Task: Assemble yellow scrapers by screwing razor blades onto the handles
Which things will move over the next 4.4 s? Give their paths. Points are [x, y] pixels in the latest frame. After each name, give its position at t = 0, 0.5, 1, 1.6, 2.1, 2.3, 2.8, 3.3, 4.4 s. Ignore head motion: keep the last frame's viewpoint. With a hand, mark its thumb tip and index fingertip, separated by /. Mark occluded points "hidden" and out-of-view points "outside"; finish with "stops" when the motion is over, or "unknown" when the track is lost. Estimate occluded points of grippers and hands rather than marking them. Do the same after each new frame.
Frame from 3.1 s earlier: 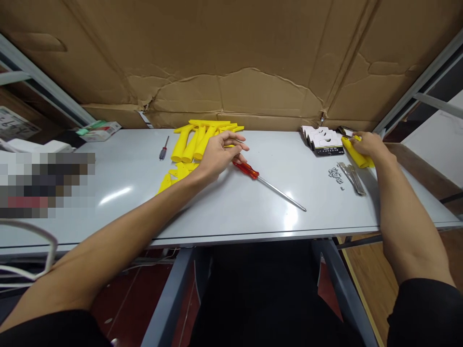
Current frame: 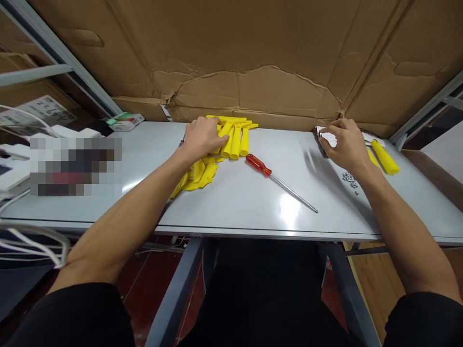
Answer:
yellow scraper handle: [216, 135] [269, 133] [251, 122] [255, 136] [257, 142] [259, 146] [256, 153] stops
steel razor blade: hidden hidden hidden [365, 180] [363, 145] [325, 147] [298, 162] [294, 164] [303, 160]
left hand: [228, 139]/[222, 130] [259, 146]/[265, 130] [249, 132]/[259, 113] [248, 139]/[262, 130] [249, 140]/[264, 137] [252, 147]/[262, 144] [250, 153]/[255, 151] stops
right hand: [321, 137]/[318, 133] [309, 140]/[304, 125] unknown

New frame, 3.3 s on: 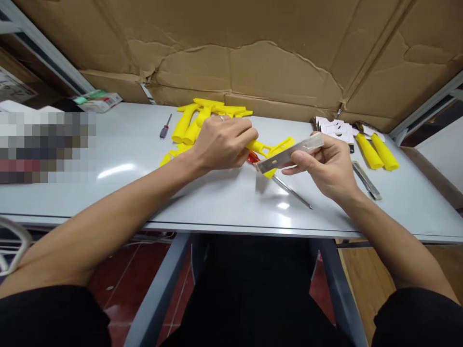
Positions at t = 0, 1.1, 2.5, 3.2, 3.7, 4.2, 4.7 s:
yellow scraper handle: [250, 145] [249, 143] [249, 144] [248, 144] [247, 146] [245, 148] [223, 111]
steel razor blade: [289, 154] [300, 150] [289, 145] [284, 160] [283, 164] [290, 148] [292, 141]
left hand: [243, 143]/[249, 141] [242, 144]/[247, 141] [245, 146]/[251, 142] [244, 148]/[251, 144] [245, 151]/[253, 147] [266, 154]/[283, 147] [245, 119]/[261, 116]
right hand: [293, 155]/[295, 155] [303, 145]/[303, 144] [291, 158]/[281, 157] [288, 168]/[278, 168] [286, 170]/[280, 170] [295, 152]/[298, 145] [300, 142]/[304, 132]

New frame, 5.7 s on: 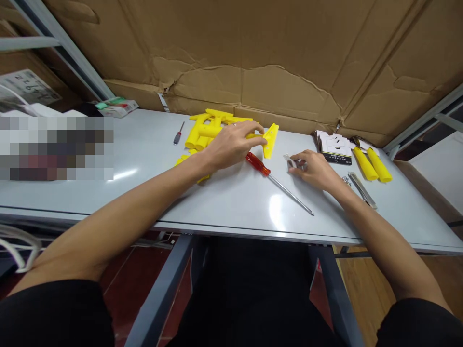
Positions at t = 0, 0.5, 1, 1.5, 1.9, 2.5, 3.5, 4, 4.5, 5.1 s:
yellow scraper handle: [236, 135] [238, 139] [243, 145] [243, 147] [241, 148] [241, 147] [242, 149] stops
steel razor blade: [293, 162] [301, 166] [302, 155] [298, 160] [297, 160] [299, 154] [307, 167] [307, 173] [313, 176] [316, 146]
left hand: [250, 140]/[263, 144] [256, 145]/[267, 150] [266, 154]/[275, 157] [269, 160]/[277, 163] [266, 161]/[279, 164] [268, 159]/[276, 161] [272, 160]/[276, 162] stops
right hand: [291, 169]/[288, 161] [310, 173]/[304, 169] [296, 173]/[306, 158] [293, 183]/[299, 164] [292, 179]/[300, 162] [294, 173]/[300, 157] [308, 159]/[309, 161] [317, 163]/[310, 171] [320, 166]/[322, 175] [321, 145]/[323, 149]

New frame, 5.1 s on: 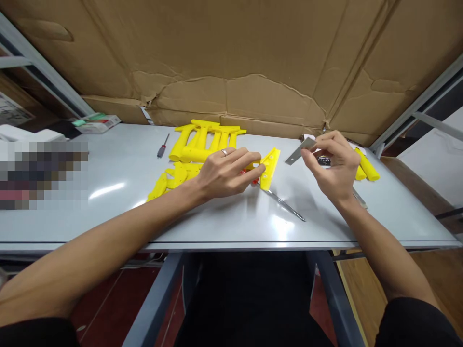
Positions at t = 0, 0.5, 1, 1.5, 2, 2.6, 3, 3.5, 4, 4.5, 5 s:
yellow scraper handle: [226, 161] [229, 161] [229, 162] [232, 165] [232, 166] [232, 164] [229, 162] [190, 126] [198, 132] [218, 150] [220, 156]
steel razor blade: [300, 151] [300, 149] [297, 150] [280, 178] [276, 183] [278, 183] [274, 179] [239, 127] [246, 139] [265, 160] [268, 157]
yellow blade clamp plate: hidden hidden hidden hidden hidden hidden hidden hidden [211, 188] [288, 155] [271, 168]
left hand: [259, 169]/[262, 170] [259, 169]/[261, 169] [259, 170]/[262, 171] [259, 174]/[263, 175] [257, 171]/[274, 172] [257, 173]/[275, 175] [253, 166]/[272, 172] [217, 129]/[234, 129] [227, 138]/[240, 139] [246, 162]/[262, 165] [252, 170]/[266, 172]
right hand: [304, 151]/[308, 154] [295, 155]/[306, 145] [289, 163]/[294, 159] [293, 165]/[282, 167] [288, 172]/[277, 170] [287, 175]/[279, 175] [284, 172]/[279, 167] [212, 196]/[208, 193] [220, 185]/[206, 183] [290, 148]/[291, 135] [271, 166]/[272, 144]

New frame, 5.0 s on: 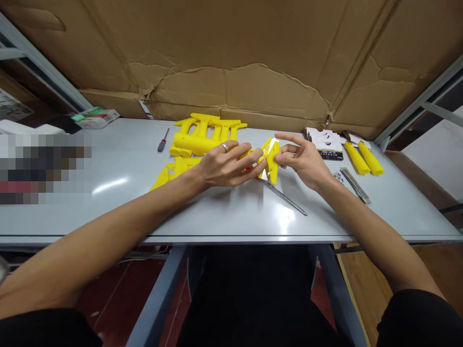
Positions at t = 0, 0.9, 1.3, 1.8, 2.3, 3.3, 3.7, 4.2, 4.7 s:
yellow scraper handle: [221, 149] [226, 149] [225, 155] [225, 152] [225, 155] [233, 159] [233, 157] [234, 159] [230, 156]
steel razor blade: [269, 150] [279, 153] [282, 147] [279, 151] [276, 157] [275, 156] [274, 150] [275, 147] [271, 150]
yellow blade clamp plate: [273, 162] [273, 159] [273, 155] [270, 154] [269, 155] [267, 155] [265, 150] [267, 151] [263, 150]
left hand: [254, 164]/[268, 166] [254, 163]/[271, 159] [267, 163]/[273, 134] [268, 164]/[273, 134] [263, 157]/[272, 139] [268, 160]/[273, 143] [267, 155]/[267, 134] [269, 158]/[266, 143] [257, 155]/[259, 145]
right hand: [272, 159]/[274, 137] [271, 155]/[275, 150] [270, 154]/[274, 145] [272, 154]/[274, 150] [272, 154]/[272, 150] [276, 153]/[274, 153] [273, 158]/[270, 155] [264, 170]/[265, 167] [338, 165]/[343, 165]

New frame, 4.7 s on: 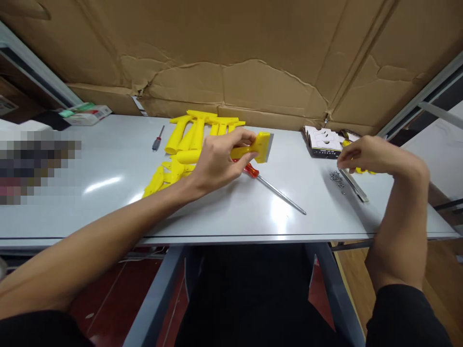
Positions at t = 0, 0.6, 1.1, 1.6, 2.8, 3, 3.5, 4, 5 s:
yellow scraper handle: [228, 153] [217, 152] [223, 163] [224, 163] [220, 162] [220, 163] [218, 154] stops
steel razor blade: [270, 147] [277, 169] [283, 184] [284, 185] [283, 185] [283, 186] [279, 169] stops
yellow blade clamp plate: [262, 147] [270, 169] [277, 182] [277, 183] [276, 182] [276, 183] [272, 169] stops
small metal screw: hidden [318, 161] [274, 163] [271, 166] [272, 164] [272, 166] hidden hidden hidden
left hand: [255, 153]/[257, 142] [252, 175]/[263, 180] [261, 187]/[267, 193] [263, 185]/[265, 185] [263, 187]/[266, 186] [262, 188]/[266, 191] [258, 170]/[260, 177] [253, 160]/[258, 169] [258, 162]/[260, 171]
right hand: [337, 164]/[341, 164] [319, 165]/[319, 165] [276, 164]/[275, 164] [276, 164]/[272, 167] [279, 161]/[275, 164] [280, 162]/[274, 166] [333, 148]/[327, 155] [358, 182]/[359, 177] [326, 175]/[327, 166]

